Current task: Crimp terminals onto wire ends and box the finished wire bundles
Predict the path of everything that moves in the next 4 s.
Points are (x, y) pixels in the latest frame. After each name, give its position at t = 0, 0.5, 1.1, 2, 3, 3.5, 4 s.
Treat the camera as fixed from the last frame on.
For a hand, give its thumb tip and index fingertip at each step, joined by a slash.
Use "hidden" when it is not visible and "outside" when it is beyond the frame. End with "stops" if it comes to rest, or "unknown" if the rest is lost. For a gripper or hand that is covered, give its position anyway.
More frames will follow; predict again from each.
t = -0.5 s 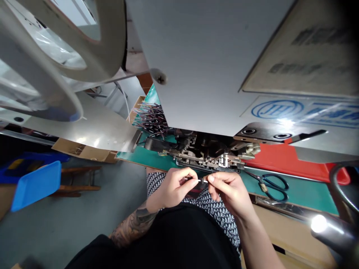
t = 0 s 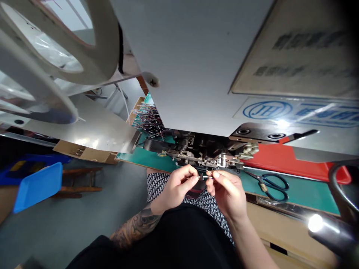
short black multi-core cable: (201, 177) (201, 172) (201, 172) (201, 170) (201, 188) (200, 193) (197, 196)
silver gooseneck work lamp: (333, 234) (333, 234) (333, 234) (333, 234) (333, 234) (328, 229) (324, 224)
left hand: (199, 177)/(196, 182) (195, 174)/(198, 175) (195, 174)/(197, 175) (196, 171)/(198, 176) (201, 191)/(199, 196) (199, 194)/(197, 198) (198, 191)/(196, 194)
right hand: (212, 171)/(207, 173) (213, 165)/(207, 170) (211, 166)/(206, 168) (213, 166)/(210, 177) (236, 183)/(234, 174) unknown

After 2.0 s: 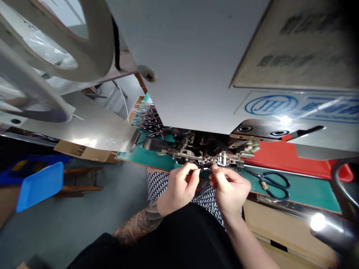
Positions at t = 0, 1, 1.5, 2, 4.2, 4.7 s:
short black multi-core cable: (201, 169) (202, 187) (201, 191) (197, 194) hidden hidden
silver gooseneck work lamp: (334, 234) (334, 234) (331, 229) (328, 223) (315, 215) (315, 215)
left hand: (197, 170)/(198, 174) (202, 189)/(199, 194) (199, 192)/(198, 197) (198, 189)/(197, 193) unknown
right hand: (213, 164)/(211, 175) (236, 182)/(235, 173) unknown

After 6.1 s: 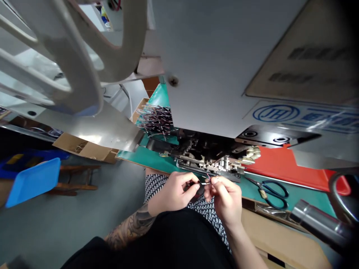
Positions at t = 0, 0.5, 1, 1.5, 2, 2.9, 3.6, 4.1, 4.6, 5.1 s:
short black multi-core cable: (201, 184) (199, 182) (203, 177) (202, 176) (201, 179) (203, 174) (200, 179) (203, 175) (202, 174) (203, 176)
left hand: (198, 185)/(197, 189) (195, 183)/(195, 187) (199, 178)/(200, 183) (197, 176)/(199, 181) (197, 178)/(200, 182) (199, 174)/(199, 179) (197, 179)/(197, 185) (199, 176)/(199, 180) (197, 175)/(197, 179) (198, 176)/(202, 179)
right hand: (211, 178)/(206, 183) (210, 181)/(209, 187) (215, 171)/(212, 180) (213, 168)/(209, 179) (212, 173)/(209, 185) (215, 167)/(211, 182) (211, 176)/(208, 184) (215, 169)/(211, 180) (213, 168)/(211, 182) (209, 170)/(207, 180)

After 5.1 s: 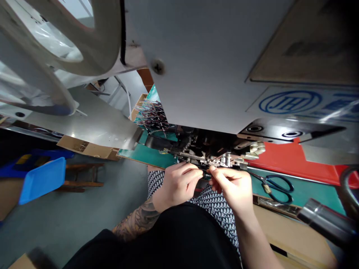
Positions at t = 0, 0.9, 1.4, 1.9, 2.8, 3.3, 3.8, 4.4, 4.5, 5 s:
short black multi-core cable: (205, 173) (204, 171) (204, 170) (202, 172) (204, 168) (201, 189) (207, 184) (210, 190) stops
left hand: (199, 173)/(203, 176) (199, 172)/(200, 176) (198, 171)/(200, 173) (198, 173)/(198, 178) (199, 169)/(201, 171) (212, 195)/(216, 181) (215, 195)/(216, 172) (219, 207)/(225, 180) stops
right hand: (210, 167)/(208, 176) (213, 164)/(213, 179) (214, 163)/(212, 177) (213, 170)/(211, 178) (214, 165)/(213, 175) (212, 183)/(212, 187) (215, 185)/(214, 190) (217, 186)/(217, 193) (217, 187)/(217, 195) (217, 186)/(218, 196)

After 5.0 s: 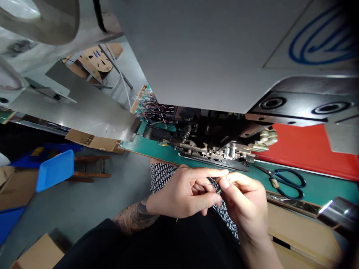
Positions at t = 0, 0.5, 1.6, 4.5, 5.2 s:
short black multi-core cable: (213, 183) (213, 182) (255, 203) hidden hidden
left hand: (221, 200)/(230, 171) (221, 199)/(231, 171) (206, 221)/(218, 215) (165, 125)/(168, 129) (159, 163)/(159, 164)
right hand: (219, 180)/(221, 190) (218, 179)/(221, 191) (253, 209)/(257, 192) unknown

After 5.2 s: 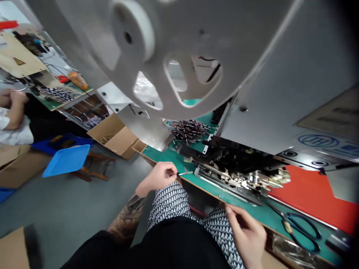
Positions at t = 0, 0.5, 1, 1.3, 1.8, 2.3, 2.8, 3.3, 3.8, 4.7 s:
short black multi-core cable: (178, 174) (222, 198) (227, 192) (226, 189) (225, 187) (223, 195) (222, 194) (222, 196) (226, 192) (224, 193)
left hand: (177, 176)/(177, 177) (224, 207)/(221, 201) (224, 192)/(230, 194) (222, 189)/(227, 190) (221, 187)/(227, 188) (225, 199)/(225, 200) (226, 201)/(223, 199) (225, 203)/(222, 201) (224, 193)/(228, 193) (224, 195)/(227, 198)
right hand: (226, 208)/(226, 208) (230, 196)/(228, 198) (238, 188)/(232, 195) (236, 185)/(233, 201) (236, 183)/(232, 200) (235, 192)/(234, 190) (235, 193)/(234, 196) (234, 192)/(232, 195) (239, 188)/(235, 194) (234, 187)/(229, 197)

